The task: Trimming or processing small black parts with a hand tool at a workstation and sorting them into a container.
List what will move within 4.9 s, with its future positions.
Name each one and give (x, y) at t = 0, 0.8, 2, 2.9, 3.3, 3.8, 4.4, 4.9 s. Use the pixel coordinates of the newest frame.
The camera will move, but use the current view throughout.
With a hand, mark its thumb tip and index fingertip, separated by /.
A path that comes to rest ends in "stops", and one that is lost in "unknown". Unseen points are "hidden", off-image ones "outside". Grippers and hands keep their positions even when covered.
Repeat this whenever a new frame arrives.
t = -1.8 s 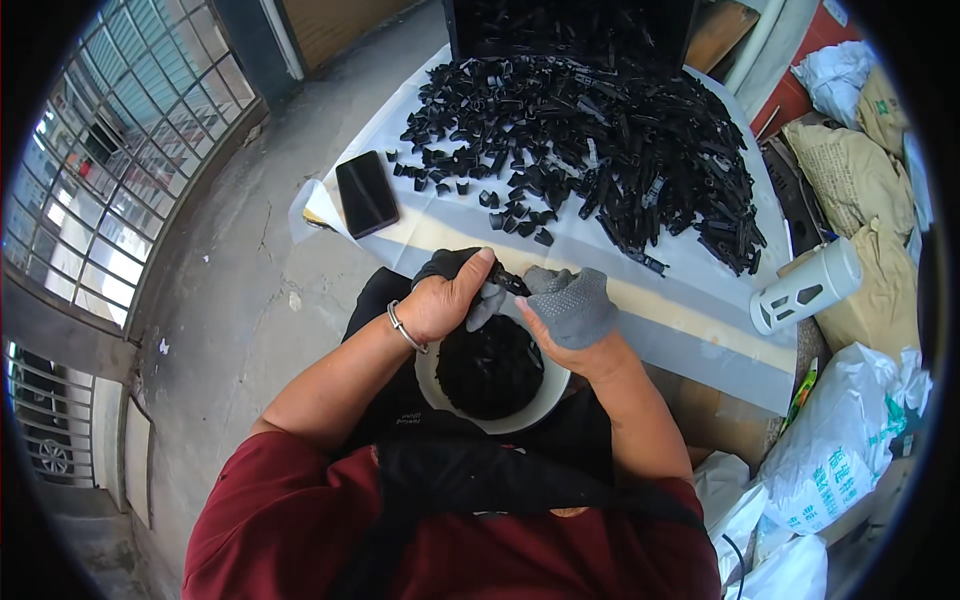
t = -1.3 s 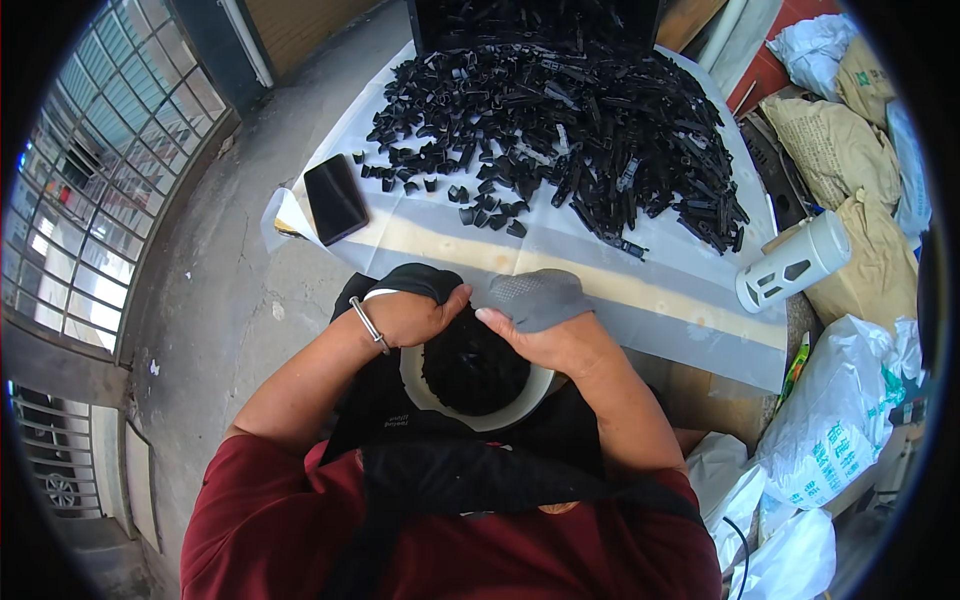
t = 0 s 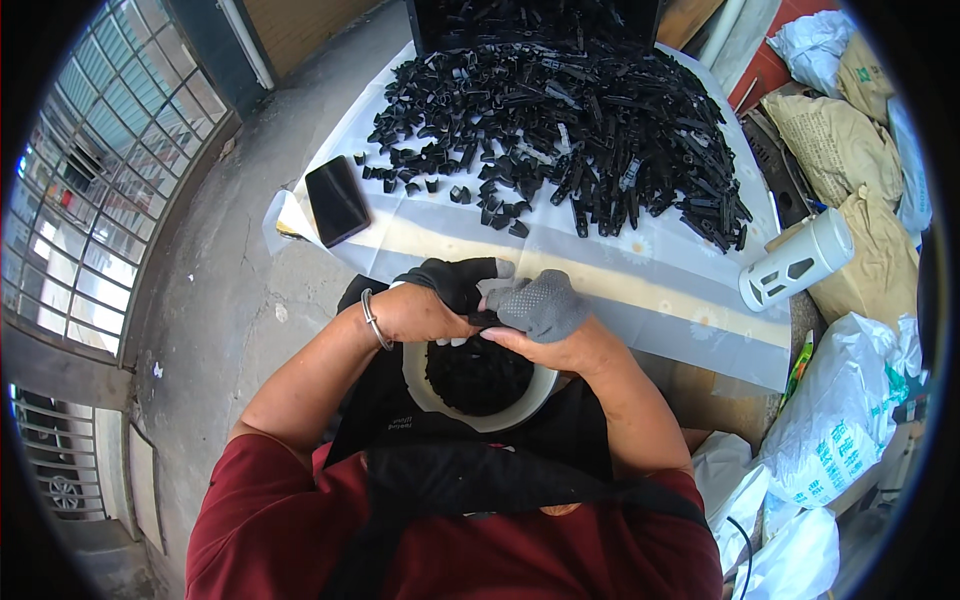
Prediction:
long black plastic clip: (485, 318) (490, 288) hidden hidden hidden hidden hidden hidden
long black plastic clip: (581, 219) (581, 219) (500, 278) (486, 306) hidden hidden hidden hidden
long black plastic clip: hidden hidden hidden hidden hidden (575, 229) (548, 227) (533, 275)
left hand: (485, 317)/(503, 279) (479, 270)/(478, 287) (487, 277)/(483, 265) (481, 286)/(463, 296) (503, 231)/(505, 220) (502, 231)/(508, 223) (500, 246)/(499, 215) (527, 290)/(521, 259)
right hand: (488, 331)/(486, 298) (497, 307)/(499, 294) (492, 298)/(500, 273) (506, 300)/(518, 289) (609, 237)/(602, 212) (594, 236)/(593, 212) (572, 244)/(574, 228) (530, 296)/(530, 265)

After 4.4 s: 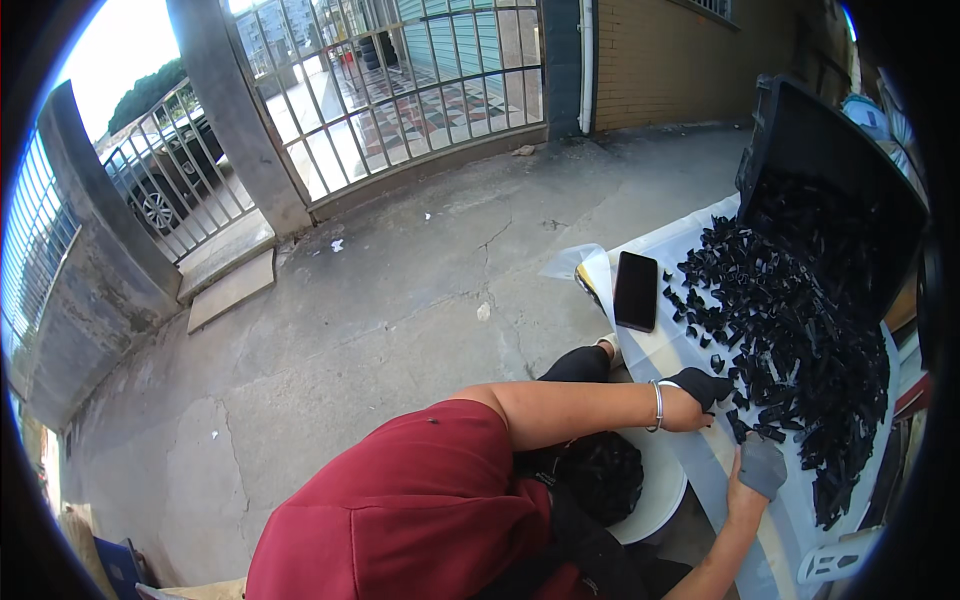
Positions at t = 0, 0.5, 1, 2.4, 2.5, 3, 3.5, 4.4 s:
long black plastic clip: (738, 426) (716, 452) (693, 436) hidden hidden hidden hidden hidden
long black plastic clip: hidden (752, 429) (752, 429) (754, 434) (733, 434) (711, 445) (714, 441) hidden
long black plastic clip: hidden (771, 430) (771, 430) (771, 430) (771, 430) (771, 430) (771, 430) (753, 439)
left hand: (706, 415)/(720, 393) (707, 459)/(714, 435) (698, 426)/(693, 433) (705, 417)/(713, 399) (702, 416)/(711, 398) (703, 439)/(700, 438) (712, 421)/(694, 436) (718, 408)/(723, 403)
right hand: (742, 449)/(752, 438) (706, 465)/(721, 444) (693, 446)/(706, 443) (740, 447)/(751, 439) (720, 448)/(736, 435) (692, 455)/(712, 440) (694, 457)/(703, 455) (749, 455)/(759, 450)

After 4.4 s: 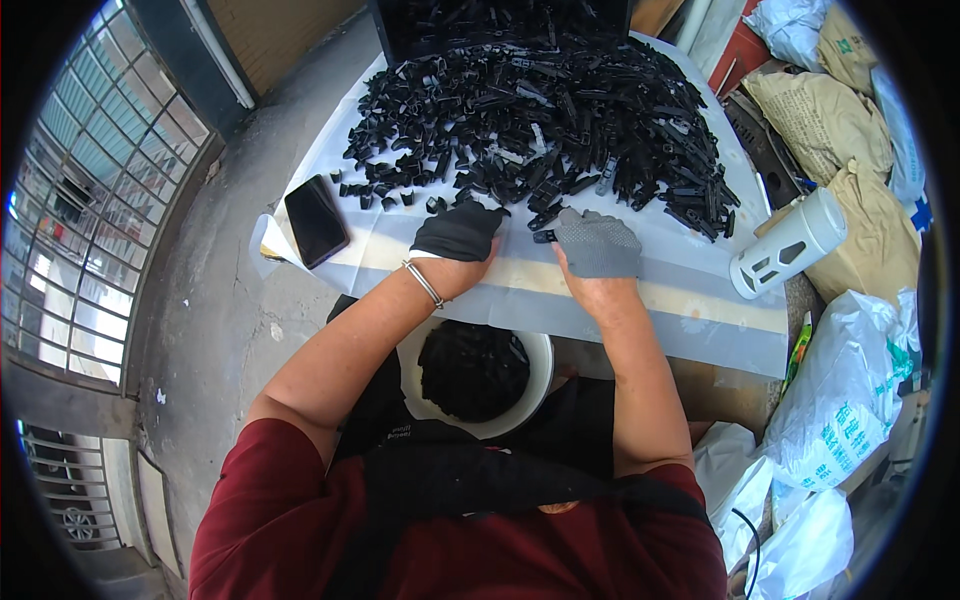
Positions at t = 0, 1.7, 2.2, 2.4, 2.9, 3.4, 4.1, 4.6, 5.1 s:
long black plastic clip: (546, 235) (531, 254) (527, 262) (526, 265) (521, 268) (468, 281) (488, 273) (473, 276) (456, 311)
left hand: (488, 237)/(490, 227) (435, 357)/(434, 348) (462, 368)/(460, 360) (449, 377)/(447, 370) (458, 404)/(455, 404) (464, 274)/(470, 273) (477, 251)/(489, 266) (451, 259)/(460, 279) (457, 284)/(448, 292)
right hand: (565, 246)/(572, 233) (537, 269)/(546, 246) (538, 285)/(541, 265) (540, 290)/(543, 276) (527, 293)/(532, 278) (488, 295)/(485, 275) (490, 284)/(497, 256) (491, 295)/(500, 279) (500, 297)/(510, 284)

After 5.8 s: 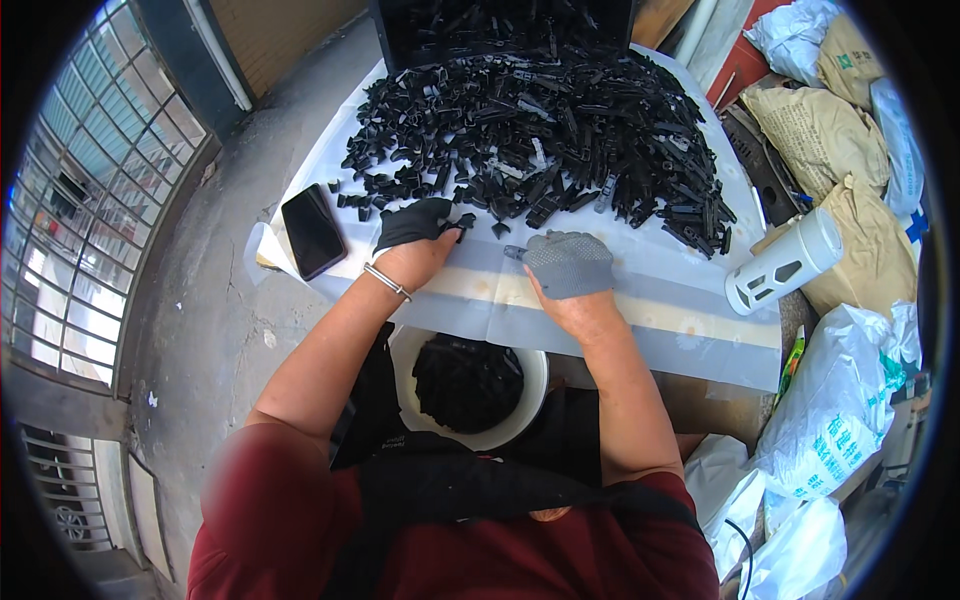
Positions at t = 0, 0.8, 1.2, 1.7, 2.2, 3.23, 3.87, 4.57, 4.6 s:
long black plastic clip: (516, 252) (502, 270) (488, 296) (488, 295) (487, 293) hidden hidden hidden hidden
long black plastic clip: hidden hidden hidden hidden hidden (558, 243) (500, 276) (494, 293) (494, 293)
left hand: (447, 228)/(446, 208) (478, 291)/(485, 272) (472, 277)/(485, 278) (467, 266)/(472, 294) (471, 273)/(470, 300) (468, 254)/(460, 244) (493, 280)/(495, 262) (484, 290)/(486, 292) (484, 293)/(484, 293)
right hand: (533, 266)/(539, 254) (492, 283)/(495, 256) (484, 307)/(488, 294) (491, 320)/(493, 289) (491, 312)/(500, 301) (567, 249)/(559, 223) (504, 294)/(507, 266) (498, 306)/(501, 272) (496, 308)/(500, 273)

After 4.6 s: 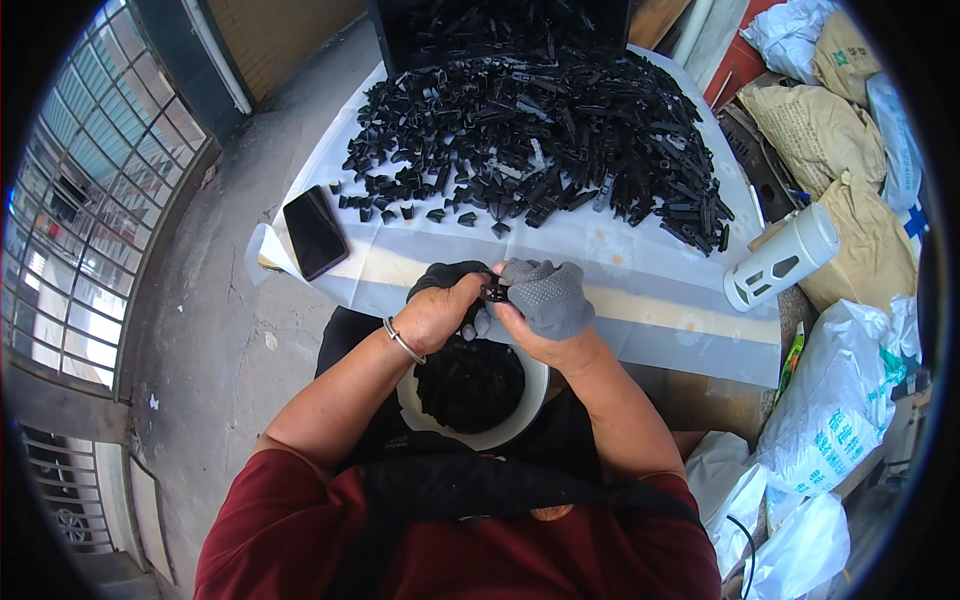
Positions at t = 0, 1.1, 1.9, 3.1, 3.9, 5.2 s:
long black plastic clip: (495, 291) (474, 328) hidden hidden hidden hidden
long black plastic clip: hidden hidden (586, 238) (509, 302) (505, 290) hidden
left hand: (485, 291)/(485, 291) (479, 299)/(450, 303) (427, 236)/(435, 224) (499, 285)/(510, 285) (488, 264)/(486, 295) (477, 268)/(472, 253)
right hand: (497, 306)/(500, 271) (542, 204)/(548, 200) (585, 257)/(592, 243) (512, 315)/(521, 304) (517, 313)/(528, 301) (588, 272)/(594, 262)

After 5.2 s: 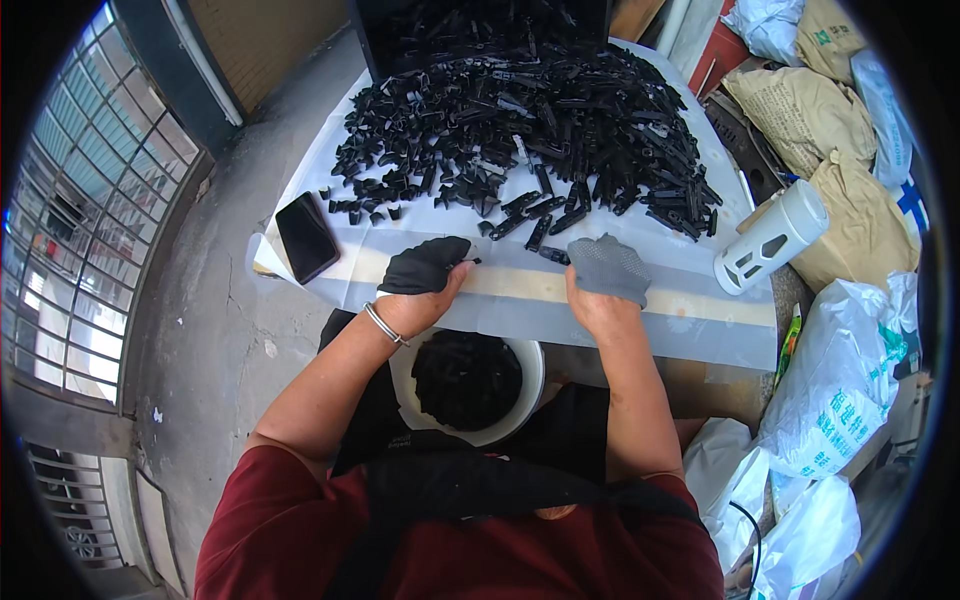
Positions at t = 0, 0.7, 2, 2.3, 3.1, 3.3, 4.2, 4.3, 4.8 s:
long black plastic clip: (554, 255) (516, 265) (487, 301) hidden hidden hidden hidden hidden hidden
long black plastic clip: (538, 232) (538, 232) (538, 232) (528, 247) (500, 285) (494, 281) hidden hidden hidden
long black plastic clip: (507, 225) (507, 225) (507, 225) (507, 225) (507, 225) (507, 225) (501, 229) (497, 234) (494, 248)
left hand: (465, 265)/(460, 250) (497, 296)/(494, 290) (481, 282)/(475, 297) (474, 239)/(481, 224) (483, 283)/(490, 283) (472, 268)/(484, 279) (464, 228)/(457, 212) (480, 213)/(477, 194) (455, 250)/(450, 223)
right hand: (576, 263)/(582, 254) (511, 287)/(516, 264) (485, 317)/(491, 308) (523, 249)/(535, 244) (491, 308)/(494, 283) (493, 304)/(499, 279) (519, 235)/(525, 236) (522, 231)/(523, 227) (508, 258)/(512, 235)

